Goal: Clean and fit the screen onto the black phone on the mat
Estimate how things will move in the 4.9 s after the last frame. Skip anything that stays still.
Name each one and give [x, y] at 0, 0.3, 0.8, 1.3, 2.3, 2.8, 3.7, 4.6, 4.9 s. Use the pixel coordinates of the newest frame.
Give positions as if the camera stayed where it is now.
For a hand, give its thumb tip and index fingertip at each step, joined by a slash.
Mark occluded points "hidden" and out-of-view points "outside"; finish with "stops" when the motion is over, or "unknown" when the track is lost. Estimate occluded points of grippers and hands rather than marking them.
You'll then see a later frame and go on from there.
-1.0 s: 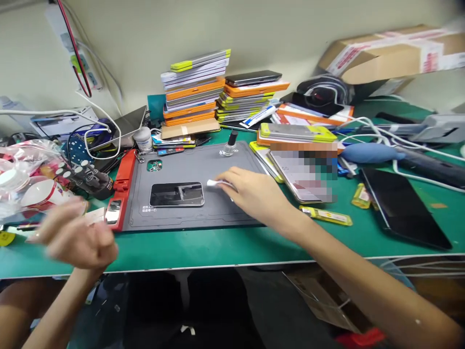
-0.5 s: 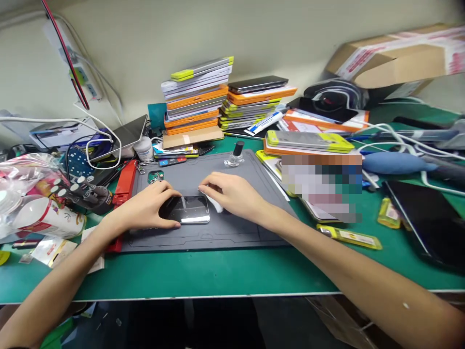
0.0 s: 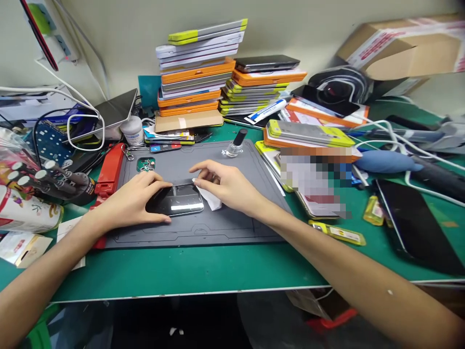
white cleaning wipe: [211, 199] [201, 193] [201, 194] [193, 189] [204, 202] [201, 201] [194, 199] [193, 202] [197, 200]
left hand: [172, 220]/[172, 187] [173, 223]/[175, 188] [146, 173]/[134, 187] [148, 176]/[131, 197] [152, 178]/[135, 202] [153, 178]/[136, 202] stops
right hand: [195, 181]/[189, 176] [197, 181]/[185, 177] [196, 184]/[190, 182] [189, 185]/[196, 184] [194, 195]/[199, 202] [195, 195]/[199, 204] [196, 196]/[196, 202] [196, 203]/[195, 199] [198, 199]/[198, 200]

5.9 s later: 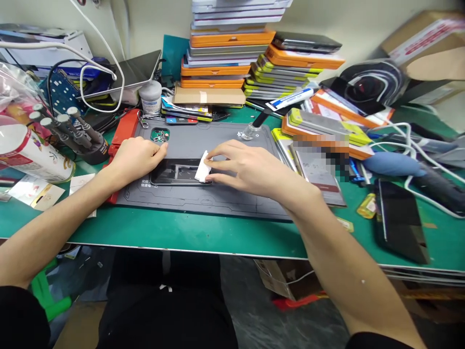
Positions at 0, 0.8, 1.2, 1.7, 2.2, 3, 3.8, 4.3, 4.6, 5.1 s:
smartphone with black screen and pale back: [180, 173] [186, 171] [193, 159] [188, 154] [183, 149] [182, 145] [184, 146] [182, 146] [182, 144] [183, 148]
white cleaning wipe: [203, 169] [208, 178] [216, 155] [201, 155] [212, 149] [207, 155] [212, 147] [207, 156] [211, 147] [213, 145]
left hand: [166, 146]/[151, 166] [181, 186]/[183, 167] [181, 165]/[182, 157] [179, 161]/[183, 152] [172, 156]/[166, 145] stops
right hand: [206, 176]/[204, 171] [208, 174]/[210, 174] [220, 151]/[216, 157] [205, 156]/[198, 157] [215, 148]/[212, 151] [206, 155]/[209, 158] [211, 148]/[212, 150] [205, 153]/[210, 157] [209, 147]/[213, 150] [210, 148]/[212, 151]

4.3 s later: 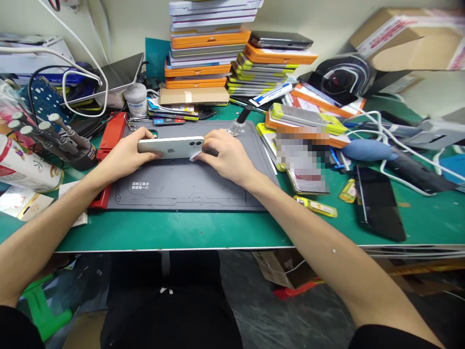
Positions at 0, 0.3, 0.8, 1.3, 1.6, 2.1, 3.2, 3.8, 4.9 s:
smartphone with black screen and pale back: [171, 147] [170, 145] [171, 149] [172, 149] [172, 150] [172, 150] [178, 166] [177, 169] [173, 156]
white cleaning wipe: [196, 155] [199, 146] [200, 144] [201, 149] [197, 158] [195, 159] [195, 154] [196, 147] [173, 136]
left hand: [160, 156]/[151, 146] [160, 155]/[149, 146] [162, 155]/[152, 146] [161, 156]/[151, 147] [161, 156]/[151, 147] [162, 155]/[151, 145] [162, 172]/[168, 159] [168, 180]/[170, 152] [182, 185]/[185, 119]
right hand: [193, 153]/[199, 156] [197, 146]/[200, 149] [197, 147]/[200, 150] [197, 152]/[202, 155] [193, 159]/[202, 160] [191, 160]/[201, 159] [196, 149]/[194, 157] [200, 147]/[201, 144] [183, 209]/[166, 158]

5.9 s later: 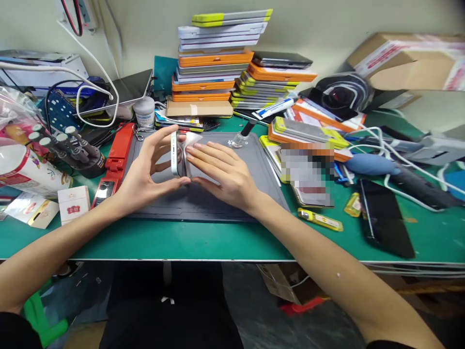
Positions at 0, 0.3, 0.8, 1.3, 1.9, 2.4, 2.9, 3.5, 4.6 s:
smartphone with black screen and pale back: [179, 155] [177, 158] [172, 166] [179, 175] stops
white cleaning wipe: [193, 150] [198, 160] stops
left hand: [189, 184]/[180, 128] [181, 173]/[165, 135] [164, 178]/[158, 150] [172, 187]/[173, 167] [172, 187]/[176, 173] [168, 179]/[177, 173] [173, 188]/[177, 173] [174, 188]/[175, 171] [175, 185]/[176, 169]
right hand: [189, 181]/[177, 162] [193, 168]/[185, 151] [198, 170]/[192, 164] [204, 179]/[198, 179] [203, 182]/[200, 182] unknown

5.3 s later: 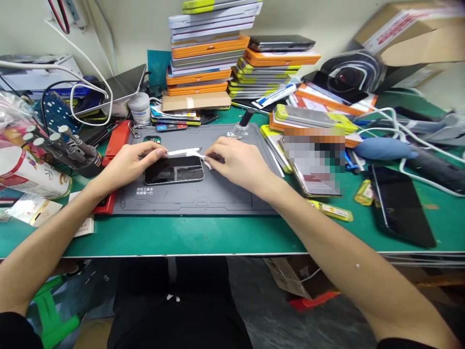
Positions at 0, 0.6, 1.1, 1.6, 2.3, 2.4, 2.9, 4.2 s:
smartphone with black screen and pale back: [174, 171] [174, 171] [175, 170] [174, 168] [174, 168] [174, 168] [174, 168] [165, 175]
white cleaning wipe: [189, 153] [220, 161] [219, 158] [220, 157] [218, 155] [215, 155] [207, 157] [178, 179]
clear glass screen protector: [174, 170] [175, 170] [177, 168] [175, 161] [171, 138] [170, 146] stops
left hand: [167, 151]/[168, 156] [171, 176]/[173, 164] [174, 182]/[176, 167] [166, 152]/[167, 153] [167, 111]/[164, 128] [161, 112]/[159, 118] [147, 151]/[133, 159] [145, 150]/[134, 167]
right hand: [208, 158]/[207, 159] [217, 145]/[214, 139] [210, 161]/[191, 148] [213, 155]/[194, 140] [227, 130]/[218, 120] [221, 138]/[213, 133] [204, 149]/[200, 154] [186, 184]/[175, 171]

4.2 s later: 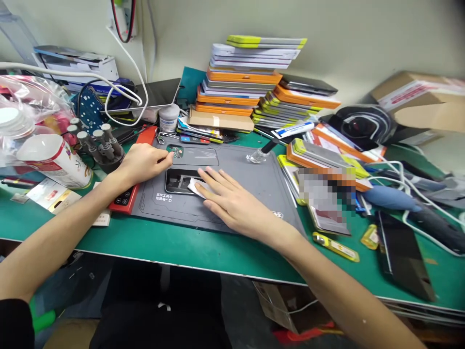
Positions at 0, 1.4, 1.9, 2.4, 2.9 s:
white cleaning wipe: [196, 187] [194, 177] [180, 189] [199, 168] [186, 181]
right hand: [206, 194]/[194, 179] [199, 192]/[186, 176] [193, 196]/[180, 180] [199, 187]/[190, 169] [190, 198]/[179, 180]

